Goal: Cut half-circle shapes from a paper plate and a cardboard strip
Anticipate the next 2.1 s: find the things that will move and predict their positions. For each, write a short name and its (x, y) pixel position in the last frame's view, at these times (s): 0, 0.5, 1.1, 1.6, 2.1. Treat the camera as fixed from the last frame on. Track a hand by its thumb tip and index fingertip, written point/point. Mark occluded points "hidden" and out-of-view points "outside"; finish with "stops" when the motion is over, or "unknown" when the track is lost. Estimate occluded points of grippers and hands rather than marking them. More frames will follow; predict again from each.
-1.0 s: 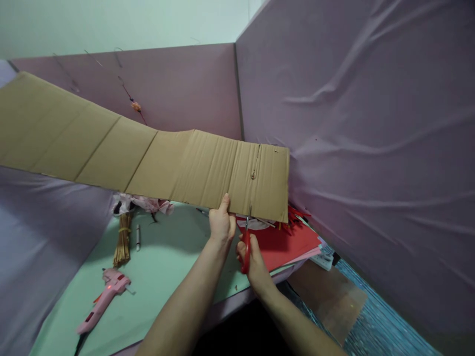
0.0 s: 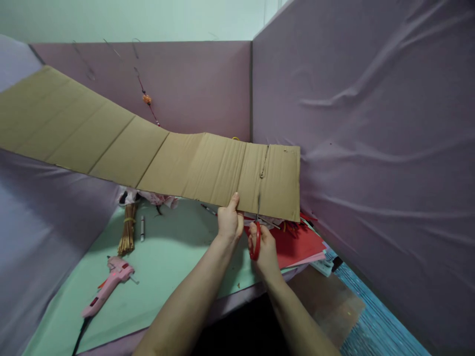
long cardboard sheet: (148, 156) (147, 158) (147, 162) (146, 169) (141, 172)
red-handled scissors: (257, 226) (259, 221) (261, 212) (261, 211) (257, 211)
left hand: (238, 191)/(235, 190) (239, 193)/(238, 192) (241, 197)/(240, 197) (241, 202)/(239, 202) (237, 204)/(235, 203)
right hand: (250, 222)/(251, 234) (255, 215)/(253, 231) (255, 210)/(257, 224) (254, 207)/(255, 214) (252, 209)/(248, 211)

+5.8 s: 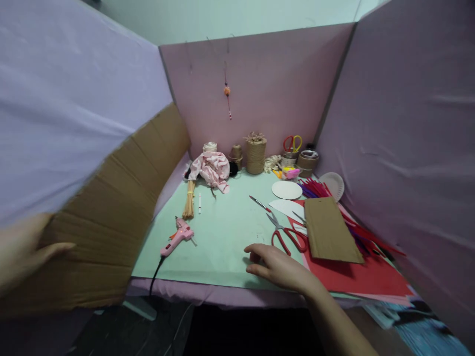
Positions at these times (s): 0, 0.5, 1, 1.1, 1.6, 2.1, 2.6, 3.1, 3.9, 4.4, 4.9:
red-handled scissors: (281, 229) (281, 229) (281, 229) (281, 229) (281, 229) (280, 230) (310, 227) (307, 225) (265, 268) stops
small cardboard strip: (330, 228) (330, 228) (330, 228) (334, 225) (235, 212) (226, 214) (240, 234) (241, 209) (211, 226) (219, 231) (223, 233)
right hand: (249, 268)/(245, 253) (311, 251)/(306, 243) (346, 242)/(359, 242) (352, 242)/(365, 243) (260, 247)/(260, 244) (285, 237)/(291, 238) (309, 229)/(303, 230) (291, 230)/(296, 218) (256, 278)/(257, 267) (258, 267)/(257, 263) (261, 271)/(260, 266)

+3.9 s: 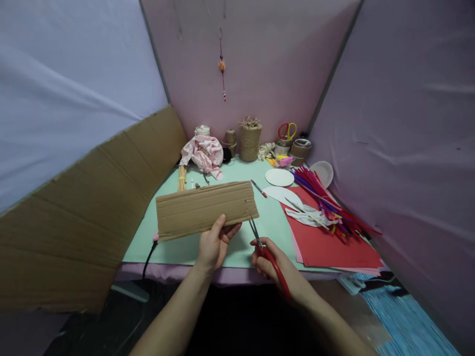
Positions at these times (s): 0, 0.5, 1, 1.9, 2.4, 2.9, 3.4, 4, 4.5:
red-handled scissors: (261, 248) (261, 246) (263, 248) (267, 252) (270, 253) (273, 255) stops
small cardboard strip: (207, 210) (215, 214) (219, 216) (224, 220) (229, 220) (232, 221) (232, 221) (234, 223) (236, 224)
left hand: (225, 213)/(225, 207) (233, 220)/(232, 215) (236, 223)/(236, 218) (240, 226)/(241, 221) (243, 227)/(244, 222) (247, 228)/(248, 224) (247, 229)/(249, 225) (253, 231)/(249, 225) (257, 233)/(252, 230)
right hand: (254, 258)/(253, 248) (254, 248)/(252, 244) (257, 251)/(255, 247) (262, 251)/(259, 251) (266, 253)/(263, 255) (268, 255)/(267, 259) (268, 258)/(267, 263) stops

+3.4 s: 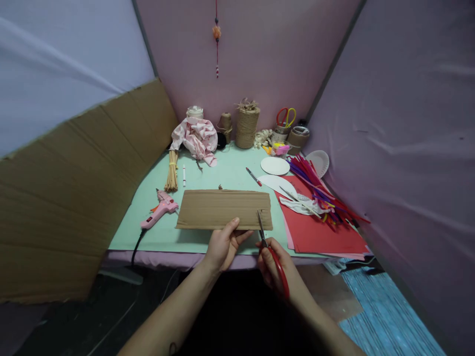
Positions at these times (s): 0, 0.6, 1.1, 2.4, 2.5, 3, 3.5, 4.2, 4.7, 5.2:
small cardboard strip: (224, 210) (226, 211) (228, 212) (231, 212) (232, 213) stops
left hand: (239, 218)/(242, 214) (245, 219)/(242, 213) (250, 221)/(245, 218) (252, 222)/(249, 220) (253, 222)/(250, 220) (254, 222)/(250, 222) (254, 223)/(251, 221) (254, 227)/(252, 225) (254, 228)/(252, 226) (255, 231)/(252, 226)
right hand: (260, 246)/(259, 250) (261, 249)/(260, 253) (262, 247)/(259, 252) (265, 243)/(260, 248) (264, 243)/(260, 249) (264, 246)/(260, 249) (266, 245)/(261, 247) (264, 244)/(259, 242) stops

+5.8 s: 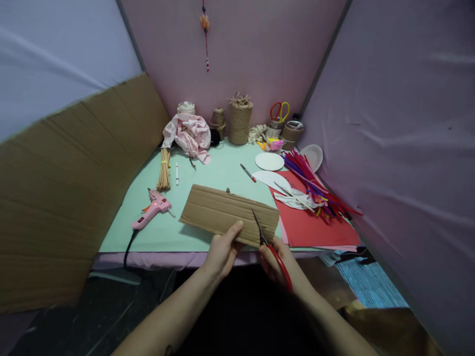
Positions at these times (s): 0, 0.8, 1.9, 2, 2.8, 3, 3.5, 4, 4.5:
red-handled scissors: (264, 240) (262, 242) (263, 247) (264, 245) (252, 236) (252, 234) (251, 223) stops
small cardboard strip: (230, 215) (230, 215) (232, 219) (233, 218) (220, 206) (219, 201) (222, 196) stops
left hand: (242, 221)/(241, 217) (240, 214)/(237, 212) (241, 218)/(237, 216) (240, 218)/(237, 215) (230, 206)/(226, 204) (231, 202)/(224, 200) (232, 198)/(228, 197) stops
right hand: (256, 243)/(255, 241) (254, 243)/(255, 236) (250, 252)/(253, 252) (251, 251)/(254, 249) (251, 244)/(249, 249) (250, 238)/(249, 247) (252, 224)/(250, 235) (252, 224)/(248, 233) (252, 224)/(252, 234)

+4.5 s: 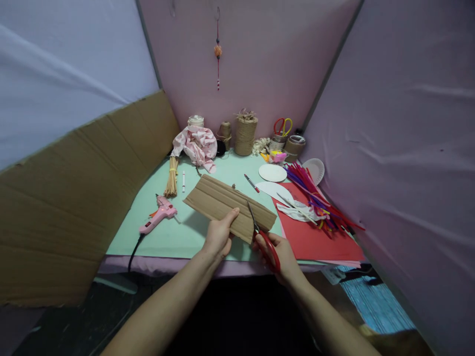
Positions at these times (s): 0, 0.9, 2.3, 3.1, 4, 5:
red-handled scissors: (258, 231) (260, 228) (261, 233) (254, 233) (262, 219) (264, 225)
small cardboard strip: (229, 208) (234, 207) (235, 212) (227, 200) (234, 196) (238, 204)
left hand: (239, 208)/(236, 207) (245, 208)/(240, 207) (244, 213)/(241, 210) (239, 205)/(234, 201) (247, 205)/(246, 200) (249, 213)/(248, 206)
right hand: (255, 233)/(255, 244) (258, 227)/(256, 240) (259, 234)/(263, 253) (252, 235)/(251, 243) (261, 224)/(255, 232) (260, 228)/(263, 241)

